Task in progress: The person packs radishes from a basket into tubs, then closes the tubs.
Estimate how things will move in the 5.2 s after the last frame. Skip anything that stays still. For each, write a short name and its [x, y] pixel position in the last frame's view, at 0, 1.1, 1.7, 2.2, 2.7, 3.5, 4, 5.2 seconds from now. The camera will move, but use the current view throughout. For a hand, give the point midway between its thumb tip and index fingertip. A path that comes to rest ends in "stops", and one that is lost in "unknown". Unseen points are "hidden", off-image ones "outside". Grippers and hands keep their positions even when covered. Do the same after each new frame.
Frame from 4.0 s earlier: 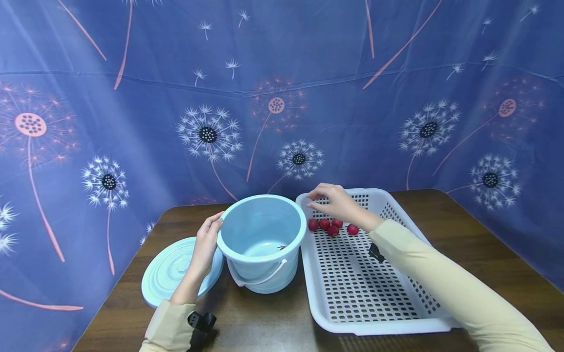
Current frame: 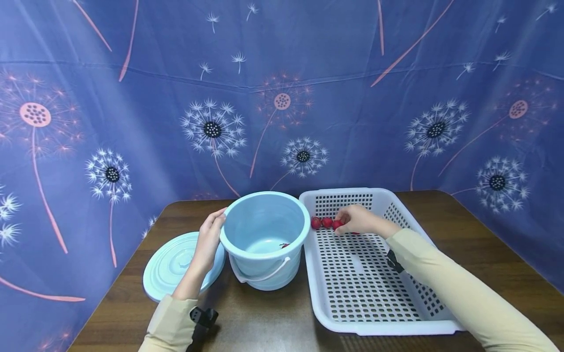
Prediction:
small red radish: [337, 225] [323, 202] [304, 190] [287, 191] [270, 197] [253, 214] [253, 217] [265, 241]
right hand: [342, 230] [327, 205] [308, 192] [290, 194] [272, 202] [254, 219] stops

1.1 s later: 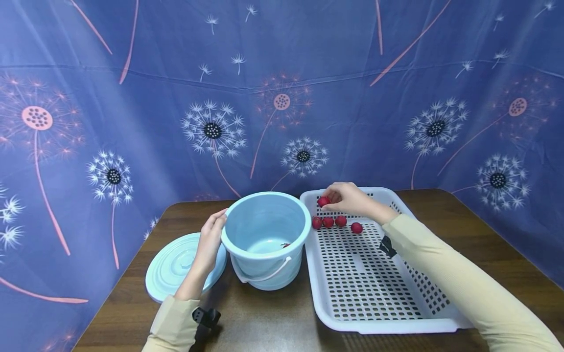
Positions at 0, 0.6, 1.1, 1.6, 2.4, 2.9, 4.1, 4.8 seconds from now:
small red radish: [323, 201] [305, 190] [287, 191] [270, 198] [254, 214] [254, 217] [266, 240] [266, 240]
right hand: [327, 205] [309, 192] [290, 194] [272, 202] [255, 219] [256, 221] [256, 218] [260, 210]

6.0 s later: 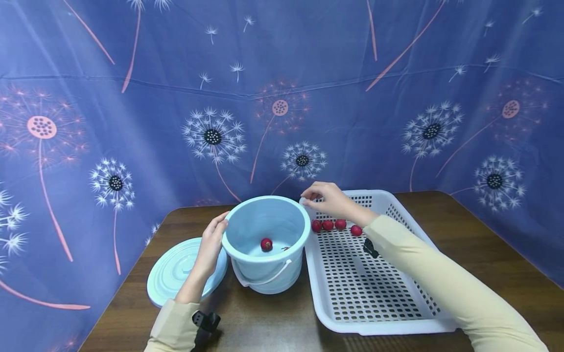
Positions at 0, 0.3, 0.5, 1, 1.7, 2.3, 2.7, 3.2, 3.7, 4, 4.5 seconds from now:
small red radish: [356, 231] [356, 231] [356, 231] [356, 231] [356, 231] [356, 231] [357, 227] [354, 228] [354, 228] [351, 223] [342, 217]
right hand: [308, 201] [324, 202] [332, 202] [347, 206] [354, 214] [359, 227] [361, 231] [359, 233] [359, 233] [355, 227] [348, 221]

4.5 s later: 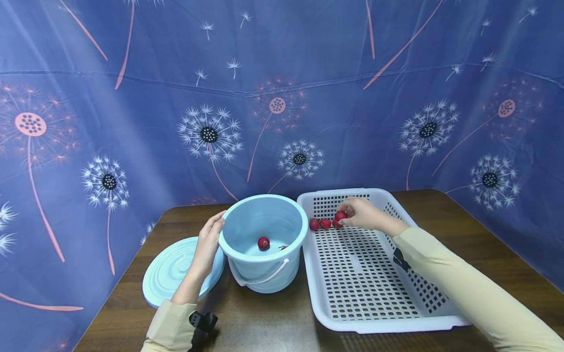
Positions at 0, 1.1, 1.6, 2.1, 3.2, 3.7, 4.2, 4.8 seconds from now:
small red radish: [340, 216] [318, 195] [302, 193] [285, 194] [257, 205] [251, 215] [253, 220] hidden
right hand: [345, 220] [323, 196] [306, 193] [289, 196] [260, 207] [253, 217] stops

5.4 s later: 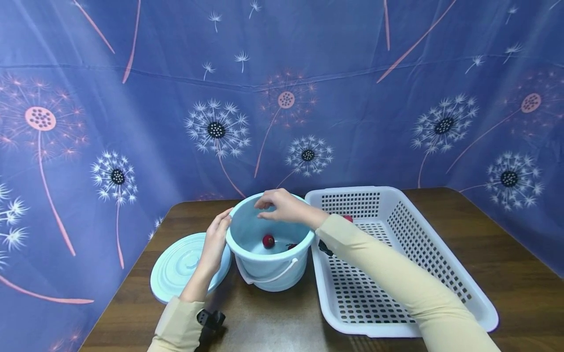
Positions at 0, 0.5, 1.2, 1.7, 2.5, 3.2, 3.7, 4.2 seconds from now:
right hand: [260, 214] [266, 206] [305, 194] [329, 199] [349, 206] [349, 221] [353, 224] [355, 226]

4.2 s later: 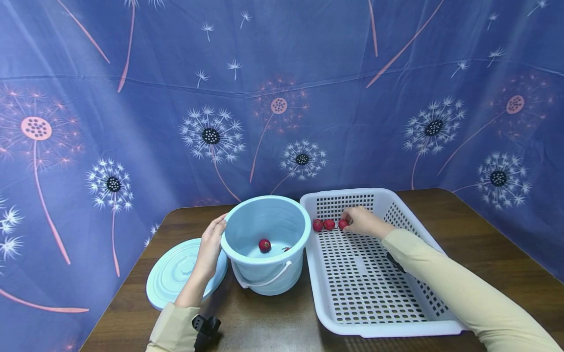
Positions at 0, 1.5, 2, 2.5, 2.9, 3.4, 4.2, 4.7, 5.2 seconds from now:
small red radish: [343, 224] [337, 211] [327, 199] [320, 193] [306, 191] [288, 192] [260, 204] [252, 214] [252, 220]
right hand: [350, 227] [343, 216] [333, 202] [325, 195] [310, 192] [291, 194] [264, 205] [255, 216] [254, 222]

